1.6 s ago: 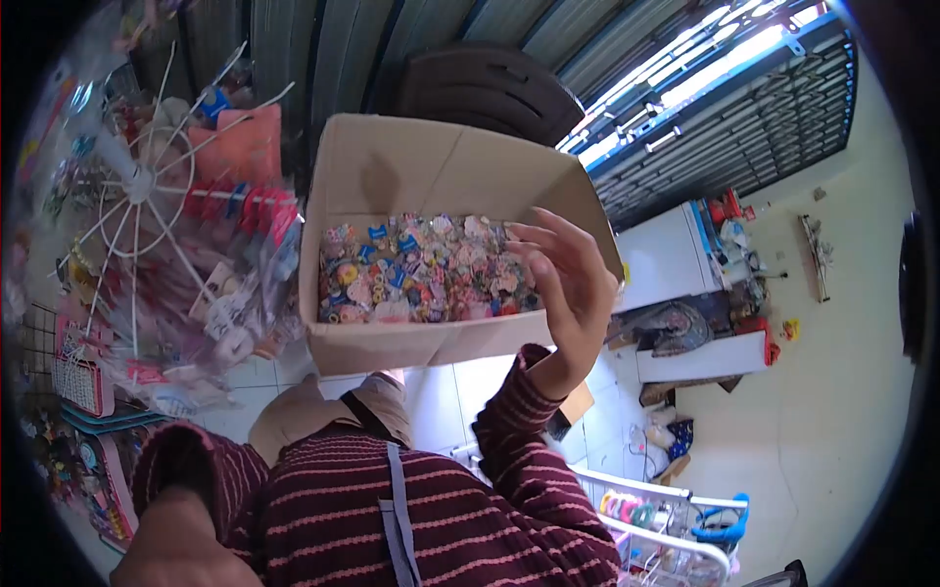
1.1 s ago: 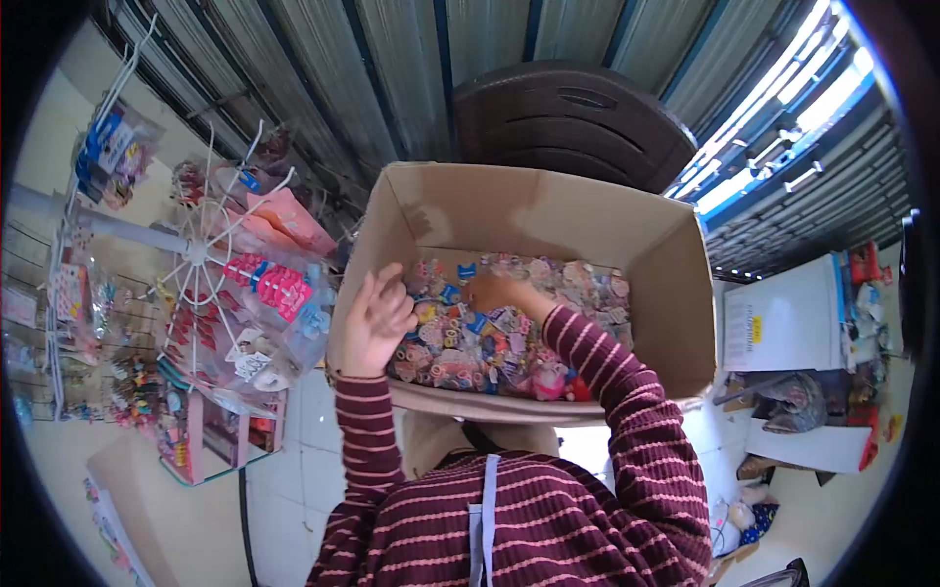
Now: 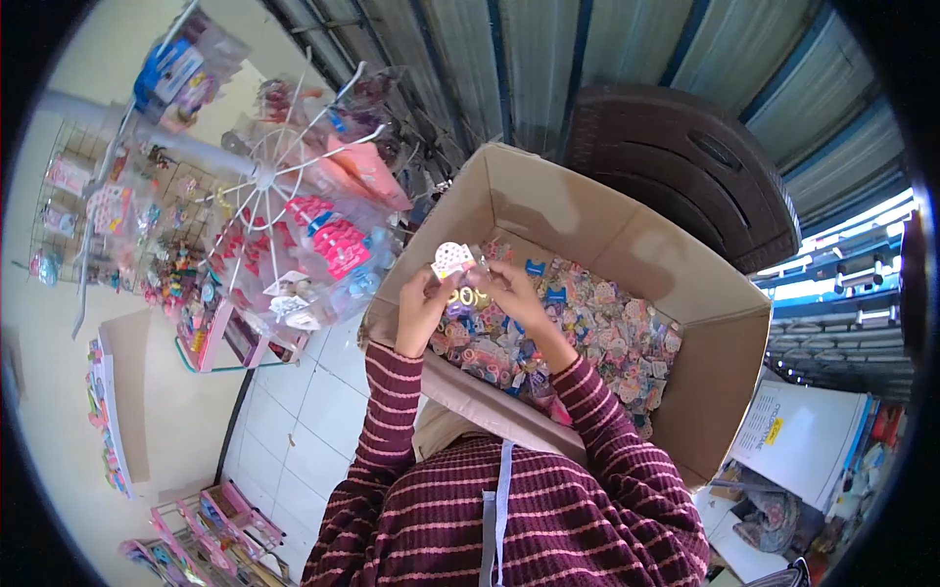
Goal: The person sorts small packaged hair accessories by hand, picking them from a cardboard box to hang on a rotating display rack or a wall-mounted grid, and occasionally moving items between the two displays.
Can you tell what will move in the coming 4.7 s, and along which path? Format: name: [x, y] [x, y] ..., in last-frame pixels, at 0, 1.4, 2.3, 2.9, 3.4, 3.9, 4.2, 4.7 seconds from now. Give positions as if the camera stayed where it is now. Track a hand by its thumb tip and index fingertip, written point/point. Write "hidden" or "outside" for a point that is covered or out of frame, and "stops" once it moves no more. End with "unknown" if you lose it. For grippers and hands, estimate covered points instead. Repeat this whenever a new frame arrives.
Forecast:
polka-dot packet of yellow hair ties: [458, 282] [223, 394] [183, 328] [178, 244] [179, 237] stops
polka-dot packet of purple and green hair ties: hidden [296, 428] [151, 242] [177, 211] [180, 207] hidden hidden hidden
left hand: [454, 279]/[450, 273] [214, 392]/[218, 393] [178, 329]/[179, 329] [173, 244]/[175, 246] [174, 237]/[177, 240] stops
right hand: [473, 282]/[475, 278] [335, 401]/[325, 388] [163, 234]/[166, 225] [188, 207]/[191, 202] [190, 205]/[193, 200] [191, 186]/[194, 184] [203, 191]/[209, 186] [220, 214]/[223, 209]

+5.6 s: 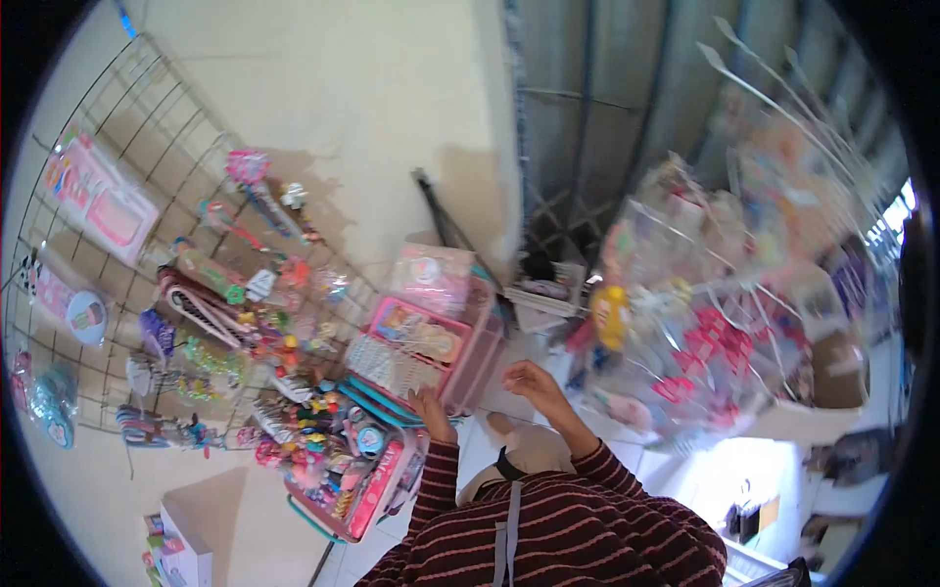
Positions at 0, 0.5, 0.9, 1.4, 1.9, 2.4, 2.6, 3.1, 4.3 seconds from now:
polka-dot packet of pink accessories: hidden hidden hidden hidden hidden hidden hidden [812, 328] [527, 546]
polka-dot packet of teal hair ties: hidden hidden hidden hidden hidden hidden hidden [785, 362] [596, 504]
left hand: [419, 389]/[410, 386] [582, 471]/[579, 460] [746, 468]/[748, 459] [817, 325]/[815, 327] [717, 393]/[713, 384] [723, 398]/[719, 391] [741, 374]/[738, 369] [809, 329]/[809, 326] [496, 553]/[505, 547]
right hand: [508, 386]/[504, 374] [624, 518]/[617, 511] [821, 439]/[816, 434] [849, 326]/[848, 322] [760, 398]/[755, 388] [753, 404]/[753, 388] [755, 405]/[756, 390] [794, 367]/[793, 354] [593, 481]/[592, 513]

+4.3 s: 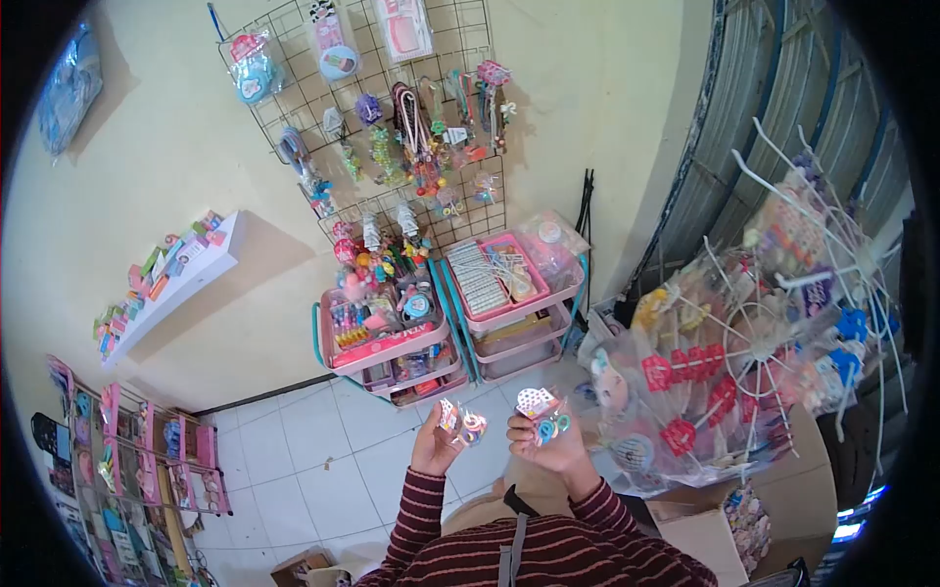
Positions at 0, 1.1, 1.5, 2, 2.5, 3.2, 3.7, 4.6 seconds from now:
polka-dot packet of pink accessories: [461, 423] [459, 219] [457, 221] [459, 219] [461, 221] [461, 210] hidden hidden
polka-dot packet of teal hair ties: [542, 415] [501, 216] [496, 216] [494, 216] [491, 204] [487, 189] stops
left hand: [437, 405]/[448, 406] [459, 214]/[456, 211] [458, 217]/[455, 214] [460, 216]/[459, 212] [460, 220]/[459, 213] [460, 214]/[453, 208] [467, 226]/[446, 199] [606, 532]/[617, 522]
right hand: [555, 390]/[535, 412] [503, 211]/[496, 216] [500, 211]/[492, 216] [499, 211]/[490, 213] [488, 185]/[486, 193] [512, 252]/[514, 252] [541, 321]/[545, 317] outside/[657, 565]

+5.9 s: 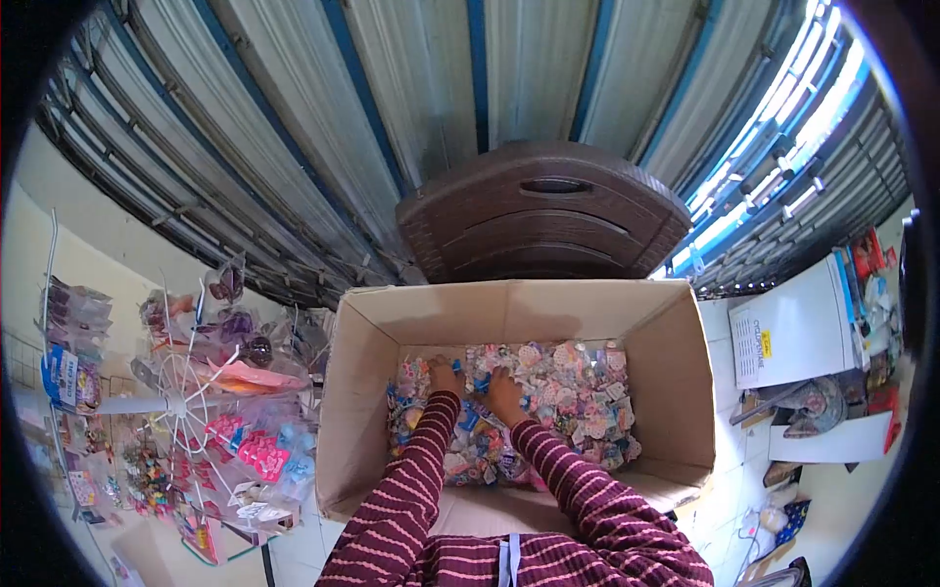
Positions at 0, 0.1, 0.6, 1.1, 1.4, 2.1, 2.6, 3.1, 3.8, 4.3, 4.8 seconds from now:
blue-header packet with pink and green accessories: hidden hidden [449, 343] [257, 543] outside outside [153, 574] [150, 566] [128, 554] [91, 524] [114, 556]
blue-header packet with dark accessories: hidden hidden [486, 353] [317, 470] outside outside outside hidden outside [120, 549] [74, 446]
white rotating display rack: [88, 405] [88, 405] [88, 405] [88, 405] [88, 405] [62, 371] [62, 364] [52, 429] [59, 382] [76, 333] [94, 292]
left hand: [464, 372]/[440, 357] [462, 372]/[440, 359] [442, 347]/[437, 340] [246, 540]/[237, 530] outside outside [161, 581]/[160, 574] [161, 575]/[154, 565] [131, 558]/[130, 552] [92, 528]/[94, 525] unknown
right hand: [477, 393]/[498, 374] [477, 390]/[496, 374] [494, 353]/[486, 354] [321, 465]/[310, 465] outside unknown

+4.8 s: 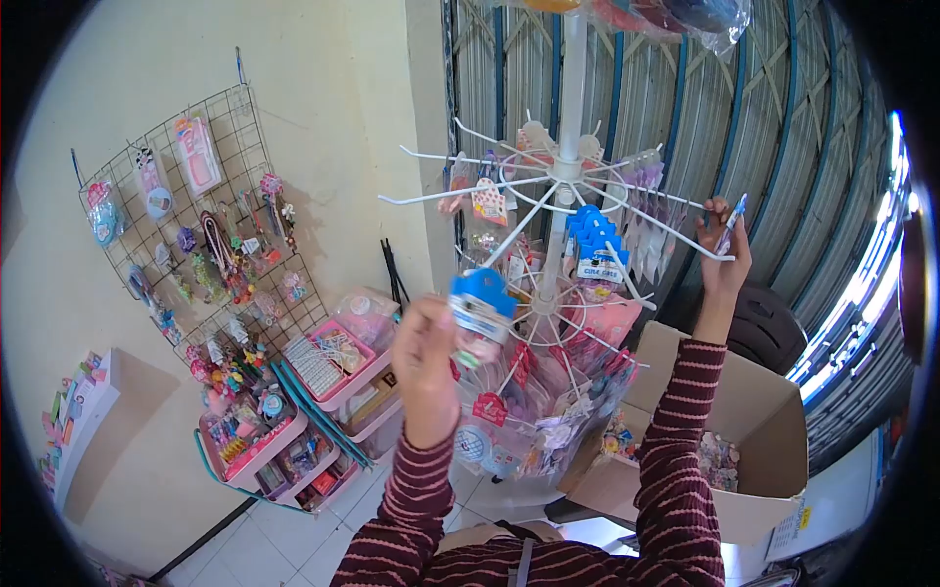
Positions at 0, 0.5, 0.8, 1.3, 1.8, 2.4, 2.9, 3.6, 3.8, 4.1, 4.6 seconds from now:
blue-header packet with pink and green accessories: [479, 317] [510, 323] [571, 302] [588, 234] [591, 246] stops
blue-header packet with dark accessories: [730, 226] [726, 210] [706, 182] [670, 329] [605, 303] hidden hidden hidden hidden hidden hidden
blue-header packet with red and gold accessories: hidden hidden hidden hidden hidden hidden hidden hidden [624, 431] [656, 407] [675, 391]
blue-header packet with yellow and pink accessories: hidden hidden hidden hidden hidden hidden hidden hidden [651, 446] [695, 405] [734, 337]
white rotating display rack: [566, 182] [568, 182] [565, 179] [548, 195] stops
left hand: [434, 311]/[445, 324] [468, 319]/[477, 334] [538, 300]/[535, 310] [564, 246]/[563, 255] [564, 252]/[560, 257] [670, 358]/[667, 339] [690, 384]/[685, 382] [631, 458]/[631, 447] [637, 453]/[631, 446] [652, 413]/[647, 411] [681, 398]/[672, 388]
right hand: [743, 221]/[727, 210] [737, 205]/[719, 193] [717, 179]/[703, 172] [698, 306]/[691, 308] [617, 300]/[617, 298] [762, 412]/[753, 395] [731, 376]/[725, 374] [644, 462]/[650, 443] [650, 455]/[654, 445] [696, 406]/[695, 402] [733, 331]/[730, 313]

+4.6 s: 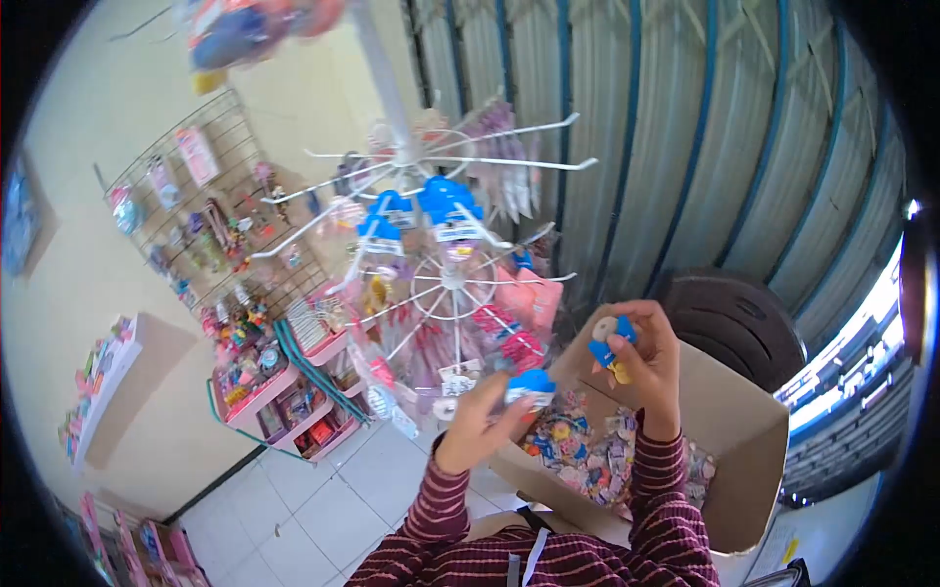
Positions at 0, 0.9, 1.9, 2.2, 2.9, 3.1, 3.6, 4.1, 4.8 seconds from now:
blue-header packet with red and gold accessories: [526, 393] [301, 333] [355, 304] [386, 250] hidden hidden hidden hidden hidden
blue-header packet with yellow and pink accessories: [611, 346] [499, 251] [464, 232] stops
blue-header packet of yellow clips: hidden hidden hidden hidden hidden hidden [607, 427] [678, 382] [683, 379]
left hand: [530, 402]/[524, 389] [331, 340]/[302, 309] [338, 295]/[362, 301] [361, 272]/[380, 271] [636, 391]/[626, 395] [581, 428]/[583, 419] [561, 423]/[566, 408] [582, 434]/[587, 424] [595, 391]/[594, 388]
right hand: [612, 338]/[617, 313] [503, 279]/[496, 267] [572, 341]/[576, 314] [653, 359]/[659, 337] [629, 410]/[628, 406] [583, 449]/[587, 447] [611, 432]/[614, 430] [688, 384]/[690, 386] [698, 374]/[700, 367]

